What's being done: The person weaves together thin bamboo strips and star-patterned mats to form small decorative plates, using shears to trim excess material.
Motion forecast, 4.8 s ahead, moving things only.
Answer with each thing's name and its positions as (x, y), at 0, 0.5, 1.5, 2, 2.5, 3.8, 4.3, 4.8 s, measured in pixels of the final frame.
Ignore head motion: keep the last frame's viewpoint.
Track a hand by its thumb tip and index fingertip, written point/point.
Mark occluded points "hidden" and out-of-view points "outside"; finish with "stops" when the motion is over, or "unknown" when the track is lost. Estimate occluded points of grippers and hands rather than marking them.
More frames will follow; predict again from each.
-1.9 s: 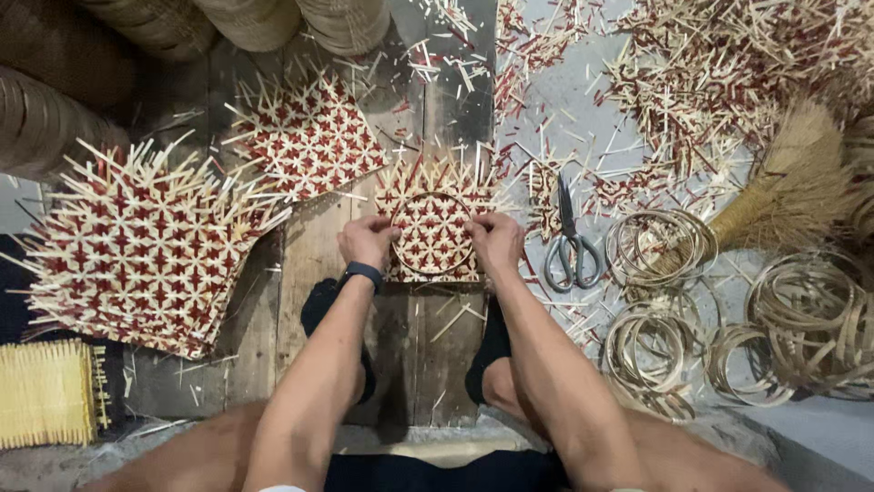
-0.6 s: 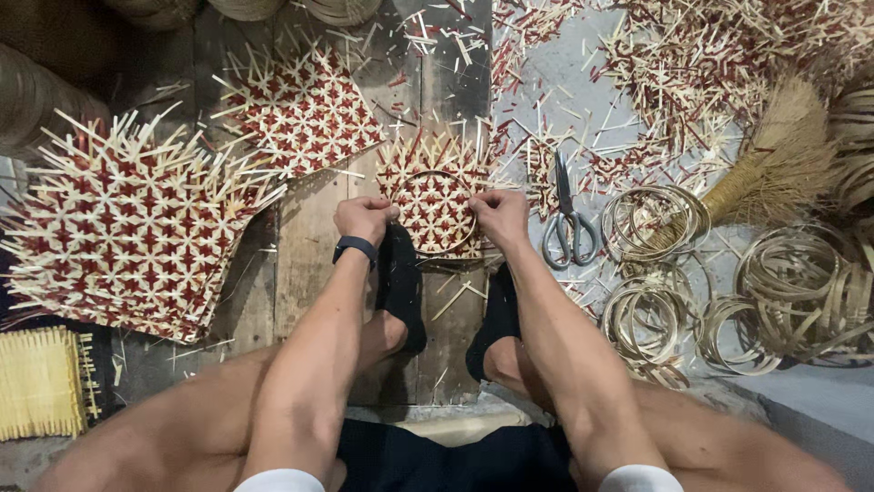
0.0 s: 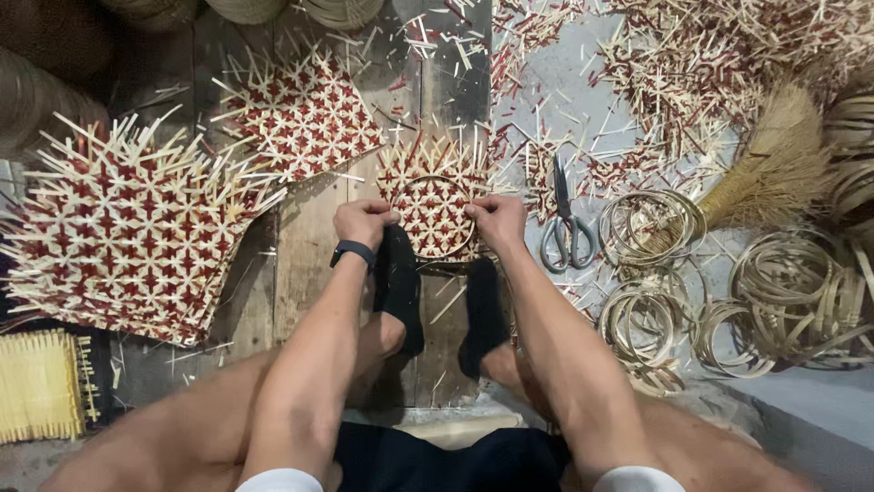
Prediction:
small star-patterned woven mat (plate piece): (433, 206) (433, 206) (443, 212) (435, 217) (429, 217) (451, 207) (459, 206) (459, 204)
metal shears: (564, 223) (564, 223) (564, 223) (564, 223) (564, 223) (564, 219) (545, 230) (523, 215)
left hand: (393, 216)/(383, 209) (402, 200)/(397, 183) (439, 173)/(435, 175) (431, 176)/(416, 169) (394, 200)/(393, 206) (469, 233)/(439, 196) (469, 233)/(463, 188) (476, 221)/(465, 186)
right hand: (469, 210)/(474, 205) (454, 215)/(457, 230) (468, 184)/(473, 194) (445, 160)/(451, 160) (404, 175)/(433, 185) (555, 256)/(580, 240) (539, 251)/(568, 251) (538, 223)/(549, 217)

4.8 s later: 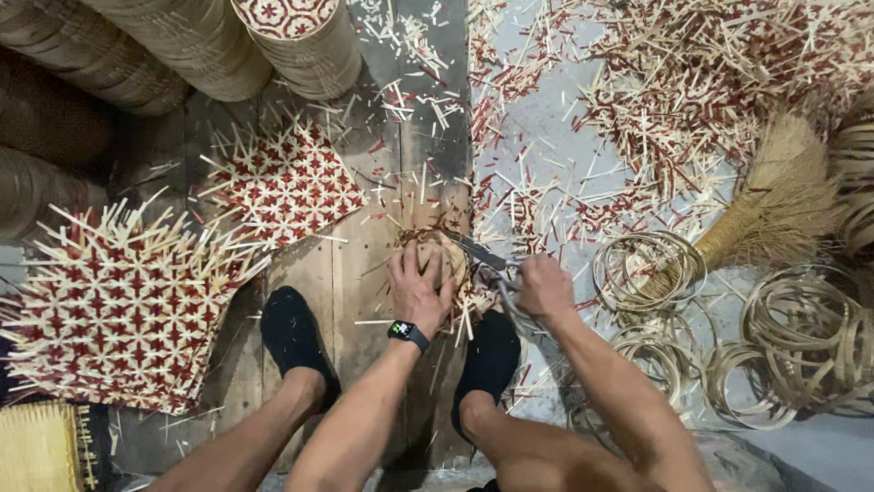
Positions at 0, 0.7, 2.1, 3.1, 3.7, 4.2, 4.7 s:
small star-patterned woven mat (plate piece): (434, 262) (451, 272) (457, 266) (457, 267) (464, 271) (461, 279) (448, 274)
round wooden mold disc: (432, 262) (446, 273) (456, 271) (451, 273) (454, 275) (453, 276) (443, 272)
metal shears: (500, 271) (506, 270) (523, 284) (524, 291) (519, 285) (513, 272) (500, 262)
left hand: (449, 280)/(436, 247) (454, 298)/(465, 262) (469, 296)/(464, 252) (465, 297)/(443, 251) (469, 297)/(461, 256) (464, 302)/(465, 256) (456, 297)/(461, 257)
right hand: (515, 279)/(527, 272) (516, 287)/(538, 273) (537, 293)/(552, 274) (532, 298)/(551, 279) (532, 303)/(542, 277) (533, 287)/(534, 278) (521, 275)/(522, 266)

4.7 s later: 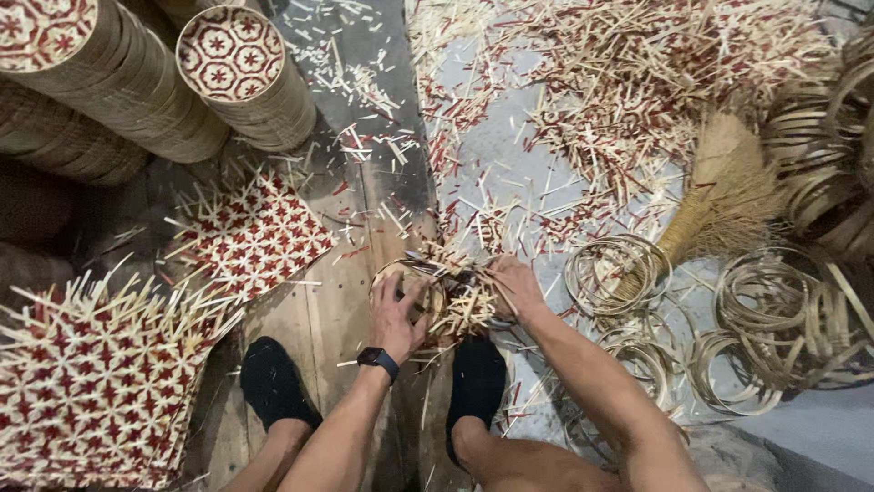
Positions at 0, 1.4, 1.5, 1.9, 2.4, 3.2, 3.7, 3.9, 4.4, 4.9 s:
round wooden mold disc: (408, 295) (413, 300) (414, 300) (419, 300) (414, 307) (403, 311) (392, 310) (393, 319) (388, 318) (406, 314)
metal shears: (467, 277) (525, 261) stops
clump of woven mat trimmings: (464, 298) (495, 254) (503, 177) hidden hidden hidden hidden hidden hidden hidden
left hand: (425, 319)/(423, 279) (409, 272)/(402, 265) (412, 271)/(406, 266) (420, 273)/(409, 270) (378, 289)/(371, 292) (381, 320)/(389, 320) (375, 307)/(372, 294) (393, 308)/(389, 290) (403, 297)/(401, 278) (405, 287)/(399, 270)
right hand: (489, 287)/(489, 279) (490, 256)/(489, 247) (488, 245)/(495, 235) (439, 293)/(442, 292) (442, 309)/(444, 309) (441, 320)/(437, 320) (441, 301)/(445, 295) (423, 300)/(434, 281) (425, 290)/(423, 301) (407, 326)/(434, 284)

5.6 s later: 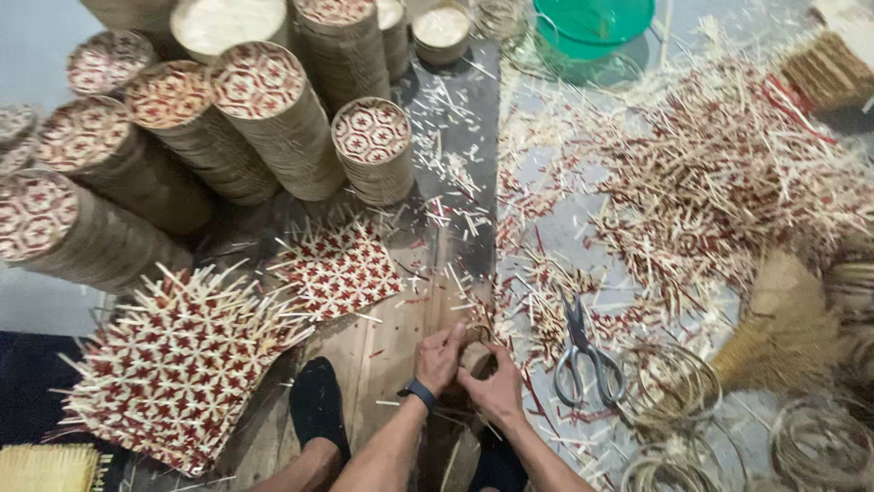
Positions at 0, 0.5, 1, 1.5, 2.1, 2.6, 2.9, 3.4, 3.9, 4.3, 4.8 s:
small star-patterned woven mat (plate piece): (471, 348) (411, 348) (409, 345) (462, 384) (463, 374) (466, 369) (454, 343) (456, 359) (460, 363) (458, 365) (457, 357)
left hand: (458, 326)/(460, 331) (385, 316)/(386, 314) (377, 316)/(373, 307) (440, 332)/(445, 331) (440, 346)/(440, 336) (440, 339)/(438, 330) (421, 327)/(422, 316) (427, 326)/(428, 324) (436, 331)/(433, 324) (439, 328)/(436, 323) (435, 407)/(456, 382)
right hand: (460, 370)/(486, 344) (497, 361)/(492, 347) (509, 363)/(508, 358) (481, 354)/(483, 342) (486, 346)/(490, 344) (496, 341)/(498, 336) (560, 350)/(564, 349) (526, 357)/(521, 358) (491, 340)/(490, 343) (482, 333)/(485, 335) (509, 358)/(511, 364)

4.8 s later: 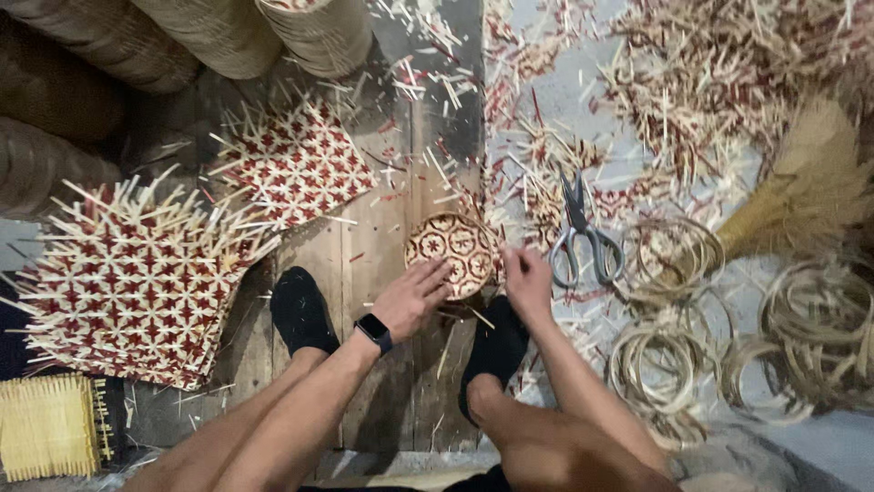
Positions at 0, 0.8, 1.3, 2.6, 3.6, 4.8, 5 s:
small star-patterned woven mat (plate piece): (449, 256) outside outside outside stops
small star-patterned woven mat: (298, 165) (298, 165) (298, 165) (324, 113) (472, 247) (446, 223) (445, 225)
left hand: (429, 308)/(450, 282) outside outside (315, 160)/(310, 140) (434, 261)/(423, 242) (412, 233)/(403, 233) (409, 233)/(388, 226)
right hand: (507, 252)/(509, 257) (495, 279)/(495, 274) (496, 281)/(498, 277) (500, 289)/(506, 286) (505, 256)/(508, 242) (484, 236)/(487, 223) (483, 238)/(487, 228)

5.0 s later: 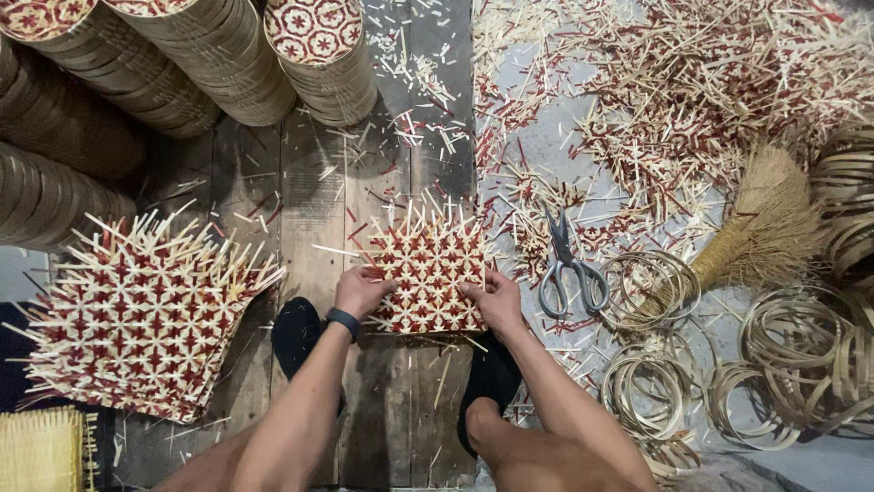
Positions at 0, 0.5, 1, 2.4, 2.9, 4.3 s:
small star-patterned woven mat: (429, 276) (433, 278) (462, 279) (516, 354) stops
thin bamboo ring: hidden hidden hidden (814, 447) (568, 361) (490, 325)
left hand: (394, 283)/(373, 276) (428, 319)/(426, 313) (433, 320)/(434, 315) (504, 348)/(500, 344) (534, 296)/(543, 298) (437, 240)/(456, 267)
right hand: (463, 287)/(467, 277) (463, 289)/(469, 283) (506, 277)/(513, 273) (779, 362)/(786, 362) (607, 314)/(610, 299) (495, 263)/(500, 249)

